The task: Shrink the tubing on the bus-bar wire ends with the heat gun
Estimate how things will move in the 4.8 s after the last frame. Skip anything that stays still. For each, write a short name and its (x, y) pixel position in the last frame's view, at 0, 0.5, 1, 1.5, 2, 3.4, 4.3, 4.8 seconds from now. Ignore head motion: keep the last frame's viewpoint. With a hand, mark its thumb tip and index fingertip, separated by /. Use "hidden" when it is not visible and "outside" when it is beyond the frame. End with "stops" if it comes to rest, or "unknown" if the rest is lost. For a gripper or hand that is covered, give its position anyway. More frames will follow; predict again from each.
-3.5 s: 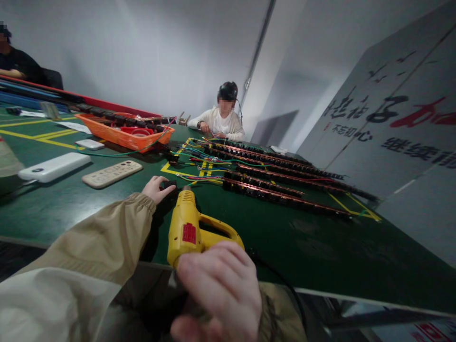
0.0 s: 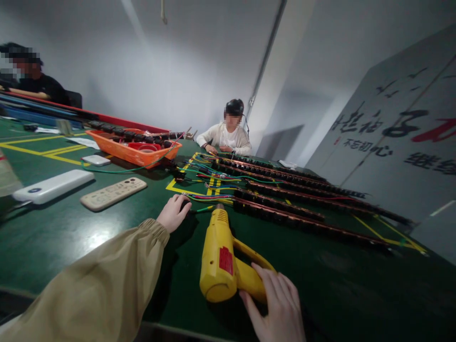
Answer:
yellow heat gun: (225, 258) (226, 259) (199, 278) (211, 271) (227, 254) (226, 255) (204, 259) (221, 250)
left hand: (190, 203)/(190, 202) (186, 201)/(188, 200) (187, 203)/(187, 200) (187, 205)/(188, 201) (187, 210)/(189, 205) (182, 214)/(188, 203) (176, 214)/(186, 202) (181, 208)/(187, 200)
right hand: (243, 289)/(252, 266) (246, 291)/(252, 268) (223, 310)/(228, 277) (238, 301)/(240, 272) (248, 285)/(251, 264) (245, 283)/(251, 259) (201, 310)/(216, 254) (221, 291)/(232, 249)

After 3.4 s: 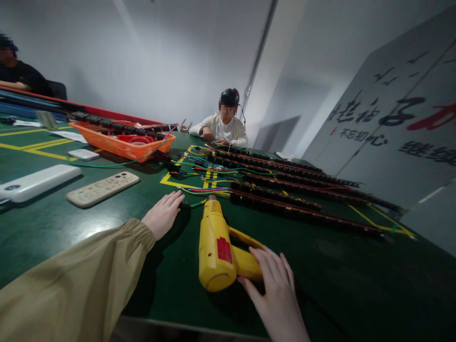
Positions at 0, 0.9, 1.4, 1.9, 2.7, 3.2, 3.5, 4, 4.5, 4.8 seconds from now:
yellow heat gun: (223, 248) (199, 252) (218, 243) (215, 245) (190, 238) (182, 228) (182, 227) (189, 226) (215, 225) (218, 225)
left hand: (178, 208)/(184, 196) (172, 208)/(182, 195) (177, 202)/(183, 193) (179, 201)/(184, 192) (173, 200)/(182, 190) (171, 196)/(179, 189) (170, 195)/(177, 187) (167, 193)/(174, 186) (169, 194)/(174, 186) (174, 196)/(176, 187)
right hand: (243, 275)/(249, 250) (198, 304)/(213, 247) (218, 284)/(230, 242) (216, 283)/(228, 243) (179, 282)/(203, 237) (198, 232)/(199, 230) (196, 221)/(193, 215) (201, 223)/(200, 216) (228, 224)/(223, 222) (231, 223)/(226, 222)

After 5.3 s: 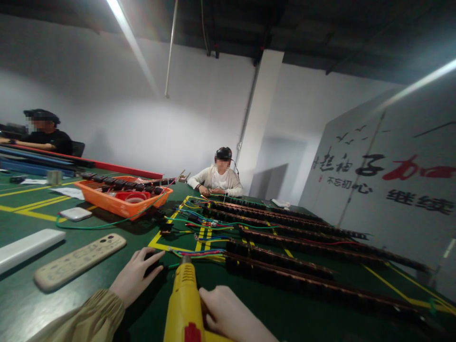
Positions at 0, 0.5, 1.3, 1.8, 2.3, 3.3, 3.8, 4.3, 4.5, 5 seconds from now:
yellow heat gun: (190, 314) (172, 316) (204, 325) (199, 337) outside outside (198, 329) outside outside outside
left hand: (161, 265)/(166, 253) (155, 266)/(165, 252) (157, 266)/(165, 254) (158, 262)/(162, 255) (154, 263)/(160, 254) (148, 263)/(151, 253) (148, 264)/(152, 253) (149, 264)/(158, 249) stops
right hand: (208, 313)/(203, 308) (190, 311)/(189, 301) (216, 311)/(212, 307) (211, 315)/(208, 310) (177, 324)/(178, 315) (177, 329)/(179, 322) (205, 312)/(205, 310) (188, 320)/(188, 312) (174, 328)/(174, 319) (173, 329)/(174, 319)

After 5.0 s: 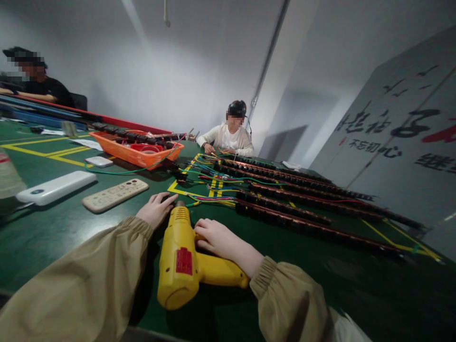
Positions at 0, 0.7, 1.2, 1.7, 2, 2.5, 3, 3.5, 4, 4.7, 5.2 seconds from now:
yellow heat gun: (185, 257) (210, 242) (209, 242) (193, 256) (193, 257) (191, 264) (199, 262) (209, 247) (209, 245) (191, 274) (194, 273)
right hand: (196, 243)/(195, 238) (217, 232)/(215, 231) (217, 232)/(215, 230) (202, 242)/(200, 238) (201, 243)/(199, 238) (199, 248)/(197, 243) (204, 246)/(202, 242) (215, 236)/(216, 235) (217, 235)/(217, 231) (200, 255)/(200, 249) (200, 253)/(203, 249)

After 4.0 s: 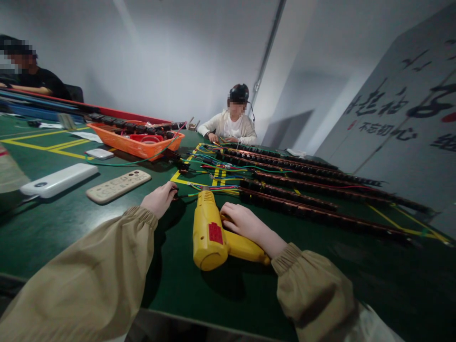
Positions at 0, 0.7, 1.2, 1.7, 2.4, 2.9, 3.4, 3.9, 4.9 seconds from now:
yellow heat gun: (215, 233) (198, 259) (201, 259) (210, 256) (248, 273) (243, 270) (238, 273) (235, 274) (233, 274)
short copper bus bar with colored wires: (288, 195) (288, 195) (288, 195) (288, 195) (288, 195) (288, 195) (286, 194) (293, 189) (292, 218)
black connector with green wire: (175, 196) (177, 199) (179, 198) (177, 200) (162, 184) (163, 180) (165, 175) stops
left hand: (175, 191)/(176, 189) (179, 192)/(180, 191) (178, 193)/(182, 192) (177, 193)/(179, 192) (157, 177)/(157, 176) (172, 164)/(173, 158) (243, 183)/(240, 176) (255, 179)/(251, 167) (240, 206)/(233, 195)
right hand: (222, 223)/(222, 219) (206, 242)/(206, 237) (207, 241)/(209, 237) (216, 236)/(219, 235) (257, 244)/(256, 242) (257, 245)/(258, 243) (256, 246)/(259, 243) stops

